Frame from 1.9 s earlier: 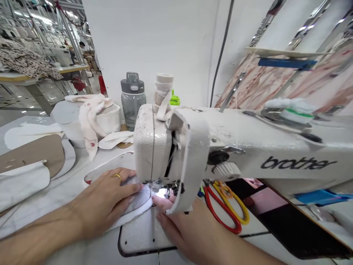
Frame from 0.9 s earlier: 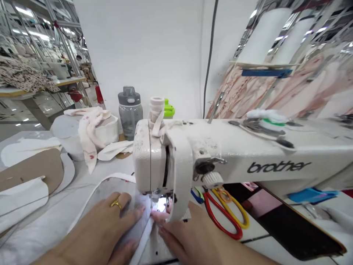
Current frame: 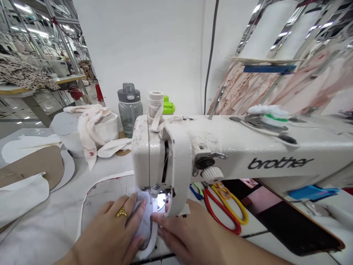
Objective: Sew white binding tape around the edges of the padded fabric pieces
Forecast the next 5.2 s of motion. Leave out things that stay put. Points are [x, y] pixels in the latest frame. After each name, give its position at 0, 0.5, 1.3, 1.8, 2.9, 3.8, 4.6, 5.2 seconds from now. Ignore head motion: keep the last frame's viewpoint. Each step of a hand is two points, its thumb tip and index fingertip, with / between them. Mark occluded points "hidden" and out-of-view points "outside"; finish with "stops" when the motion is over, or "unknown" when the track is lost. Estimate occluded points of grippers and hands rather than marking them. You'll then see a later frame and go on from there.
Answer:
grey padded fabric piece with white binding: [117, 215] [118, 201] [116, 192] [109, 209] [123, 233] [137, 235] [135, 228] [131, 223]
left hand: [134, 229]/[145, 204] [128, 224]/[149, 212] [133, 208]/[147, 198] [134, 216]/[147, 202] [141, 231]/[146, 208] [143, 243]/[151, 213] [142, 223]/[145, 200] [133, 238]/[149, 230]
right hand: [161, 229]/[155, 225] [161, 229]/[156, 223] [163, 226]/[157, 219] [161, 224]/[154, 213] [161, 227]/[158, 222] [170, 222]/[171, 224] [169, 209]/[167, 210] [170, 208]/[170, 210]

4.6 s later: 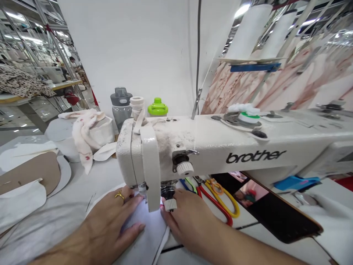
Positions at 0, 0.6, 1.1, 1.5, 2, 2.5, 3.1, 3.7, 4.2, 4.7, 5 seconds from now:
grey padded fabric piece with white binding: [131, 227] [127, 223] [125, 217] [123, 211] [122, 204] [122, 197] [120, 191] [120, 186] [120, 186] [112, 194] [112, 198]
left hand: [138, 222]/[140, 200] [130, 237]/[146, 229] [118, 253]/[142, 228] [114, 252]/[137, 231] [111, 251]/[132, 234] [114, 230]/[131, 227] [116, 214]/[141, 207] [118, 201]/[139, 198] [119, 202]/[138, 196] [129, 215]/[144, 204] [130, 221]/[143, 202]
right hand: [164, 207]/[162, 208] [164, 206]/[166, 208] [161, 211]/[164, 214] [160, 215]/[165, 219] [160, 216]/[164, 217] [159, 220]/[165, 223] [158, 224]/[163, 225] [158, 223]/[159, 221] [157, 222]/[159, 220] [156, 222]/[154, 214] [156, 221]/[158, 220]

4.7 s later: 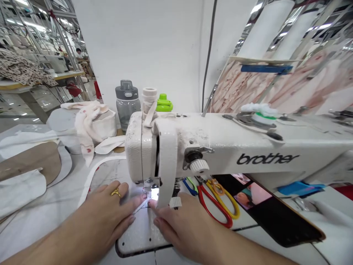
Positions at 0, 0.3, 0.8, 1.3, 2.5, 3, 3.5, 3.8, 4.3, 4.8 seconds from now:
grey padded fabric piece with white binding: [113, 188] [113, 192] [108, 208] [106, 214] [110, 225] [109, 227] [109, 222] [110, 216] [110, 204] [111, 197]
left hand: [129, 209]/[144, 200] [130, 215]/[143, 198] [137, 235]/[139, 203] [126, 212]/[142, 207] [126, 240]/[142, 207] [124, 236]/[147, 213] [127, 228]/[143, 207] [132, 218]/[145, 199] [132, 204]/[142, 191] [133, 207]/[143, 193]
right hand: [156, 218]/[153, 210] [156, 217]/[158, 216] [157, 218]/[155, 210] [157, 218]/[157, 213] [158, 227]/[156, 225] [157, 225]/[162, 229] [159, 217]/[153, 213] [158, 216]/[154, 214] [158, 219]/[152, 216] [156, 220]/[147, 207]

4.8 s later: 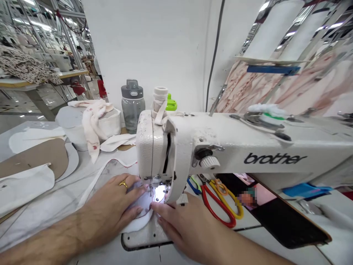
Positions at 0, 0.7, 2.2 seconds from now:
grey padded fabric piece with white binding: [117, 193] [117, 188] [114, 212]
left hand: [138, 204]/[147, 190] [136, 198]/[148, 195] [135, 214]/[145, 207]

